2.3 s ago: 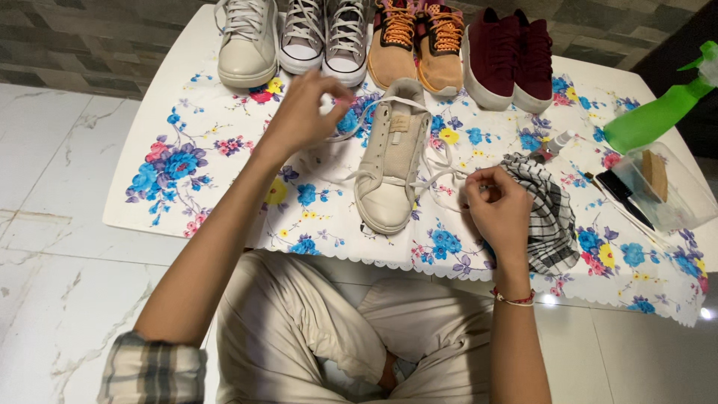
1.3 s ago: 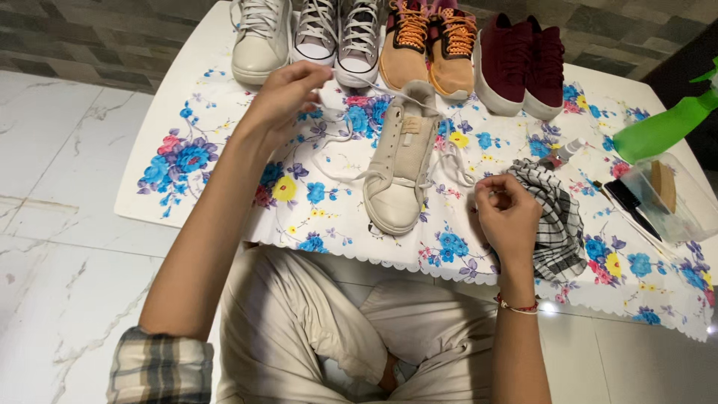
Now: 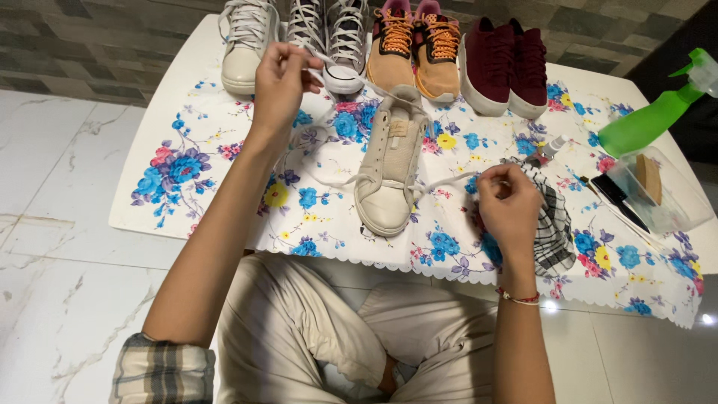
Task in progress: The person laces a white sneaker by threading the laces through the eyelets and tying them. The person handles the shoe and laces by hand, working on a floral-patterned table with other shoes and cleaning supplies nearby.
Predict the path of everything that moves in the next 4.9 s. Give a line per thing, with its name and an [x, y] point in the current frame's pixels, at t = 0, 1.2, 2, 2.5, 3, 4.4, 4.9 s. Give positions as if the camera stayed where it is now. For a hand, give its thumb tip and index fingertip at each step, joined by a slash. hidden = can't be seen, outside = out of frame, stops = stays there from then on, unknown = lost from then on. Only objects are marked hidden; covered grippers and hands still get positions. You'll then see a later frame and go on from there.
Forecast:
left hand: [300, 55]/[305, 54] [344, 97]/[345, 96] [373, 120]/[376, 99] [314, 100]/[312, 84] [388, 130]/[374, 125] [378, 149]/[378, 116] [382, 148]/[377, 117]
right hand: [485, 181]/[481, 182] [462, 160]/[457, 156] [421, 194]/[418, 187] [418, 195]/[418, 189] [422, 190]/[422, 189] [520, 143]/[517, 145] [461, 121]/[465, 117]

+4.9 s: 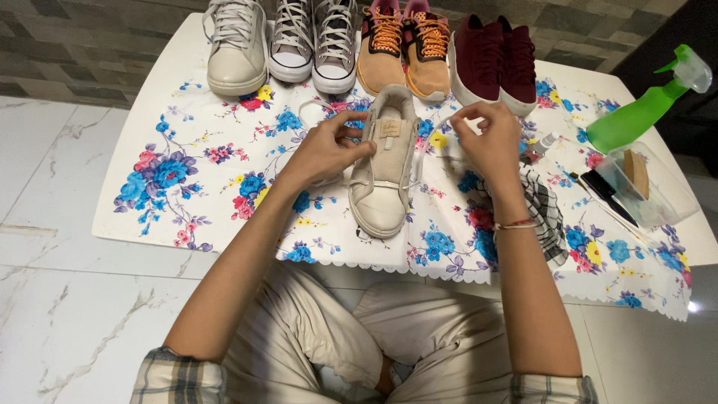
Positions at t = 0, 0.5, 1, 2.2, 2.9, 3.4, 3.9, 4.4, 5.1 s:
left hand: [374, 149]/[369, 117] [386, 149]/[370, 118] [382, 148]/[369, 118] [379, 148]/[368, 119] [323, 148]/[314, 153] [277, 83]/[275, 89] [346, 128]/[339, 133] [365, 157]/[354, 178] [388, 159]/[365, 131]
right hand: [453, 121]/[457, 116] [413, 194]/[409, 202] [414, 184]/[413, 182] [507, 116]/[506, 116] [451, 145]/[453, 151] [476, 132]/[480, 141] [423, 185]/[417, 176] [423, 198]/[422, 195] [447, 182]/[443, 188]

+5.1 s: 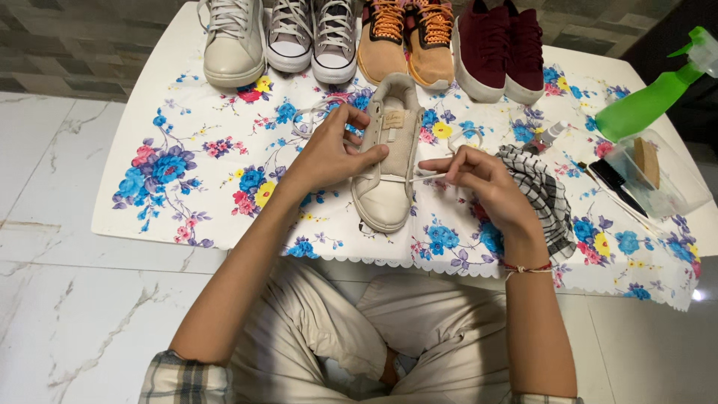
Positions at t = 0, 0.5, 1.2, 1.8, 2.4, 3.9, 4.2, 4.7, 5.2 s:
left hand: [389, 152]/[365, 123] [386, 153]/[365, 125] [332, 150]/[316, 141] [323, 108]/[317, 120] [314, 68]/[313, 76] [376, 137]/[386, 126] [373, 153]/[385, 142] [373, 158]/[381, 146] [375, 161]/[385, 153]
right hand: [450, 175]/[445, 181] [482, 150]/[480, 153] [449, 150]/[453, 142] [466, 110]/[470, 96] [478, 108]/[477, 99] [450, 152]/[441, 144] [447, 133]/[441, 127] [426, 151]/[418, 141] [412, 162]/[408, 153]

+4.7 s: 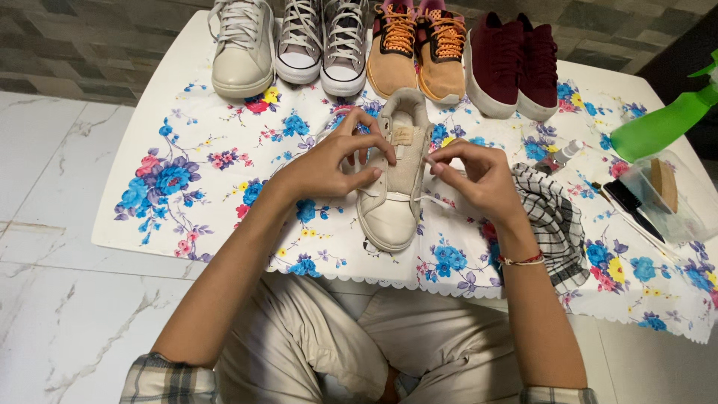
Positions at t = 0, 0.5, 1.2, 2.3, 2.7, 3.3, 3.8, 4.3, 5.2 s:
white shoelace: [397, 196] [397, 195] [390, 195] [389, 194] [383, 194] [381, 193] [381, 191] [390, 192] [390, 187]
left hand: [380, 174]/[389, 163] [382, 178]/[393, 170] [373, 164]/[386, 166] [383, 193]/[375, 189] [373, 191]/[373, 184] [371, 192]/[374, 181] [372, 184]/[374, 181] [353, 180]/[360, 179] [261, 112]/[267, 113]
right hand: [435, 169]/[427, 159] [420, 179]/[416, 170] [399, 189]/[401, 179] [399, 190]/[400, 185] [389, 188]/[391, 183] [389, 185]/[391, 182] [385, 182]/[387, 180] [410, 155]/[427, 155] [425, 144]/[430, 136]

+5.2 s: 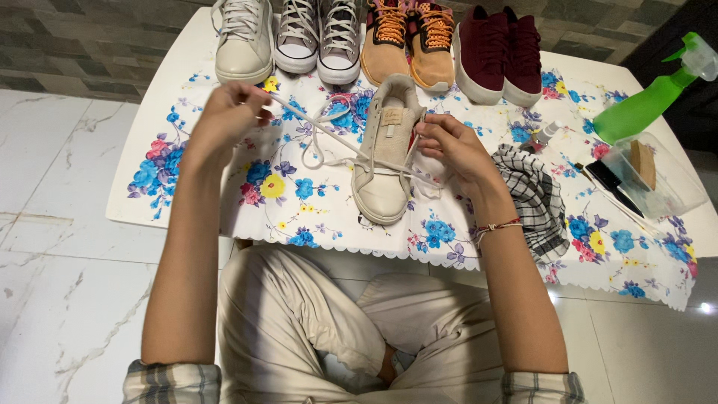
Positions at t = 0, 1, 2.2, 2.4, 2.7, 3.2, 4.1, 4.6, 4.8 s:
left hand: [262, 96]/[267, 97] [332, 148]/[347, 123] [266, 129]/[271, 129] [239, 119]/[243, 123] [222, 115]/[218, 121] [217, 113]/[209, 91] [350, 162]/[347, 167] [323, 133]/[326, 149] [300, 120]/[297, 158]

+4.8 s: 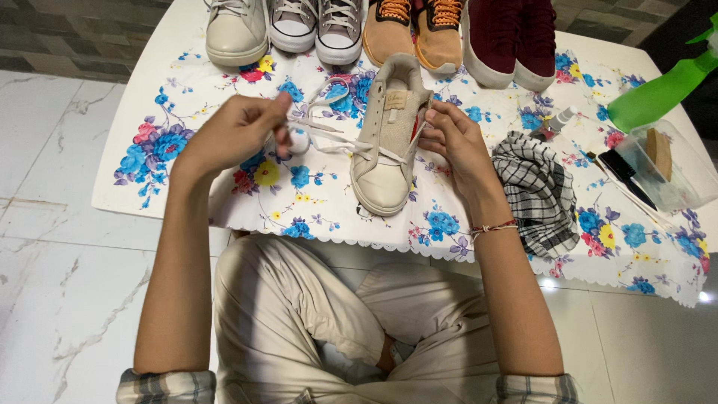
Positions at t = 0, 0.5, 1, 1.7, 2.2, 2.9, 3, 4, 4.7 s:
white shoelace: [383, 155] [384, 156] [384, 156] [383, 156] [390, 158] [396, 160] [395, 160] [396, 159] [392, 153]
left hand: [297, 101]/[294, 143] [250, 70]/[265, 152] [329, 132]/[330, 127] [358, 116]/[357, 114] [394, 136]/[393, 136] [405, 146]/[395, 144] [406, 144]/[397, 144] [411, 137]/[402, 143] [425, 125]/[416, 126]
right hand: [427, 113]/[426, 105] [428, 113]/[426, 105] [426, 112]/[426, 106] [423, 112]/[425, 105] [420, 112]/[425, 104] [427, 115]/[421, 108] [428, 115]/[424, 107] [416, 149]/[418, 145] [474, 114]/[477, 120]

